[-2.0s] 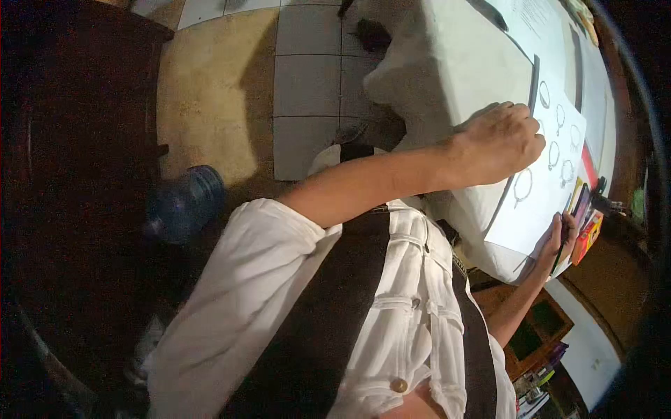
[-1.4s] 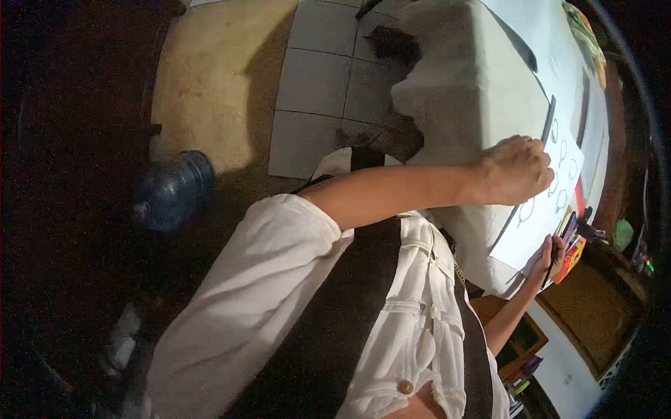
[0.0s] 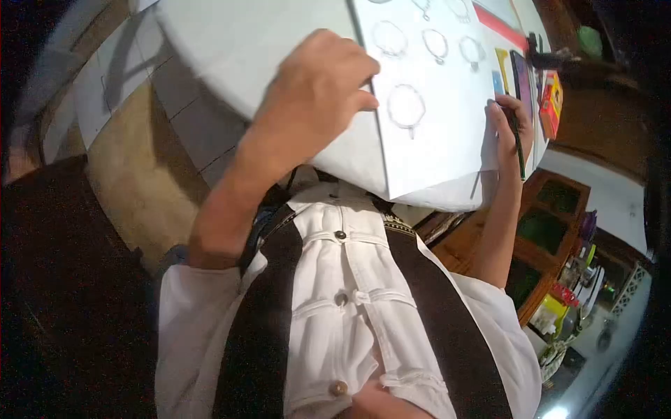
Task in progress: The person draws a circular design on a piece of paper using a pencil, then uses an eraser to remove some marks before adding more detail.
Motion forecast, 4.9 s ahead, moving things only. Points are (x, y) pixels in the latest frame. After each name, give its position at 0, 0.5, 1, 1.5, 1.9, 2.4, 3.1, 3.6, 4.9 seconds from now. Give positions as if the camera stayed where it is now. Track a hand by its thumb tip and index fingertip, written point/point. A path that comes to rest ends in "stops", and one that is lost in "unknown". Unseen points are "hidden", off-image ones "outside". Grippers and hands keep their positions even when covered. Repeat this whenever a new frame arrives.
dark green pencil: (519, 145) (518, 153) (517, 142) (525, 125) (473, 138) (469, 136) (462, 136) stops
white sketch pad with necklace drawings: (432, 80) (419, 87) (419, 87) (424, 72) stops
left hand: (370, 96)/(370, 73) (350, 85)/(353, 63) (375, 60)/(369, 37) (374, 53)/(376, 23) (379, 57)/(379, 29) (397, 44)/(383, 25) (398, 48)/(382, 27) (388, 50)/(377, 29) (391, 49)/(378, 27)
right hand: (492, 106)/(496, 98) (494, 109)/(499, 97) (492, 103)/(497, 91) (516, 112)/(503, 86) (421, 129)/(436, 122) (411, 123)/(422, 119) (400, 112)/(406, 122) (399, 113)/(410, 118) (399, 115)/(411, 116)

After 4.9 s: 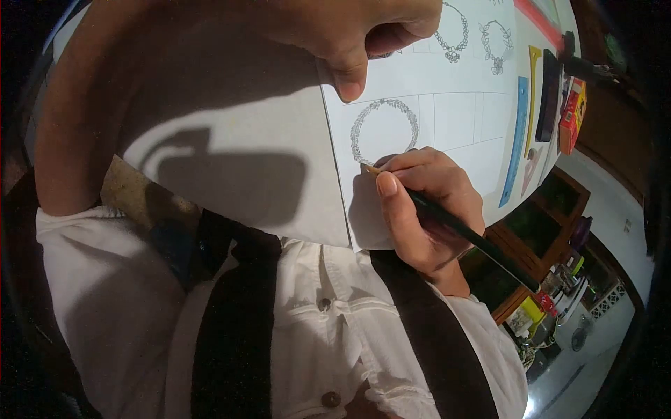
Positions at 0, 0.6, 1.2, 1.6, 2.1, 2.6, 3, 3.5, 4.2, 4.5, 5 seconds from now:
dark green pencil: (454, 223) (463, 217) (488, 206) (471, 224) (464, 236) (475, 229) (477, 221) stops
white sketch pad with necklace drawings: (427, 103) (427, 103) (427, 103) (448, 118) (445, 109) stops
left hand: (372, 93)/(352, 42) (367, 94)/(357, 40) (369, 104)/(364, 48) (380, 102)/(360, 52) (393, 92)/(371, 37) (397, 87)/(378, 32) (393, 92)/(375, 39) (405, 90)/(384, 39) (395, 94)/(376, 37) (394, 91)/(374, 37) (398, 89)/(380, 32)
right hand: (376, 179)/(394, 181) (390, 180)/(407, 184) (464, 197)/(479, 179) (411, 199)/(420, 188) (407, 202)/(421, 198) (424, 198)/(433, 191) (429, 181)/(434, 177) stops

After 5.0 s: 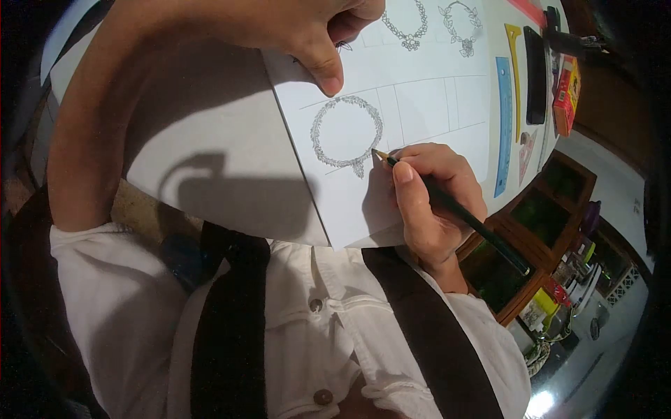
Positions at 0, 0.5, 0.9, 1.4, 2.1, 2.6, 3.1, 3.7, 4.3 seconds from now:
left hand: (340, 86)/(316, 36) (340, 86)/(315, 40) (341, 89)/(315, 42) (341, 91)/(314, 43) (333, 88)/(310, 42) (327, 93)/(307, 46) (339, 85)/(315, 39) (338, 86)/(313, 38) (336, 90)/(311, 47)

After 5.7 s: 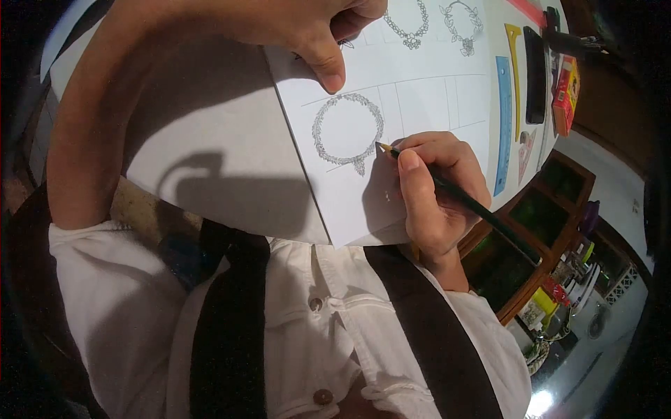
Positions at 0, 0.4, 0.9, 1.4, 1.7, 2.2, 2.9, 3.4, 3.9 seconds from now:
dark green pencil: (462, 198) (462, 197) (462, 196) (467, 188) (466, 188) (470, 183) (467, 181) (468, 182) (473, 174)

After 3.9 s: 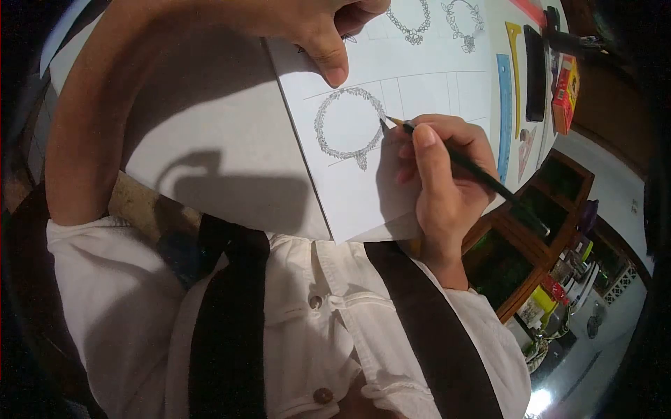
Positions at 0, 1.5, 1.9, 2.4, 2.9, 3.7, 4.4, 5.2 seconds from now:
dark green pencil: (474, 169) (474, 162) (474, 162) (479, 143) (472, 147) (480, 137) (472, 143) (481, 174)
right hand: (417, 132)/(416, 125) (412, 123)/(411, 123) (413, 122)/(413, 120) (414, 106)/(411, 107) (405, 109)/(402, 107) (424, 98)/(418, 99) (402, 104)/(401, 104) (424, 131)/(427, 136)

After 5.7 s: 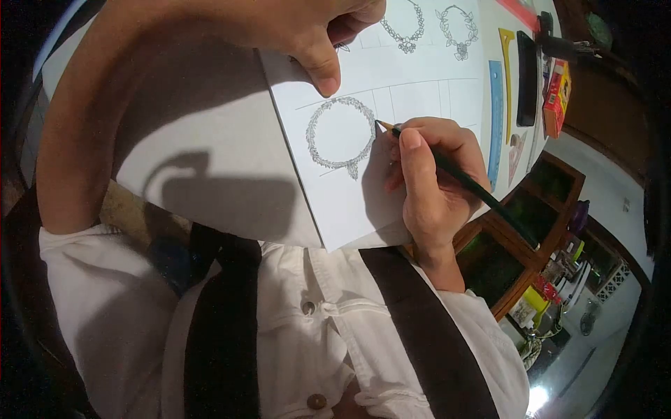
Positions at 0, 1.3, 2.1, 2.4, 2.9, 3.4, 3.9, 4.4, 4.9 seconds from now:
dark green pencil: (462, 177) (464, 175) (431, 191) (418, 200) (415, 198) (415, 198) (425, 189) (416, 195) (420, 190)
right hand: (407, 134)/(408, 133) (406, 132)/(409, 130) (350, 166)/(360, 162) (342, 166)/(352, 160) (333, 168)/(344, 161) (334, 169)/(344, 162) (343, 163)/(352, 155) (333, 166)/(343, 158) (335, 164)/(343, 155)

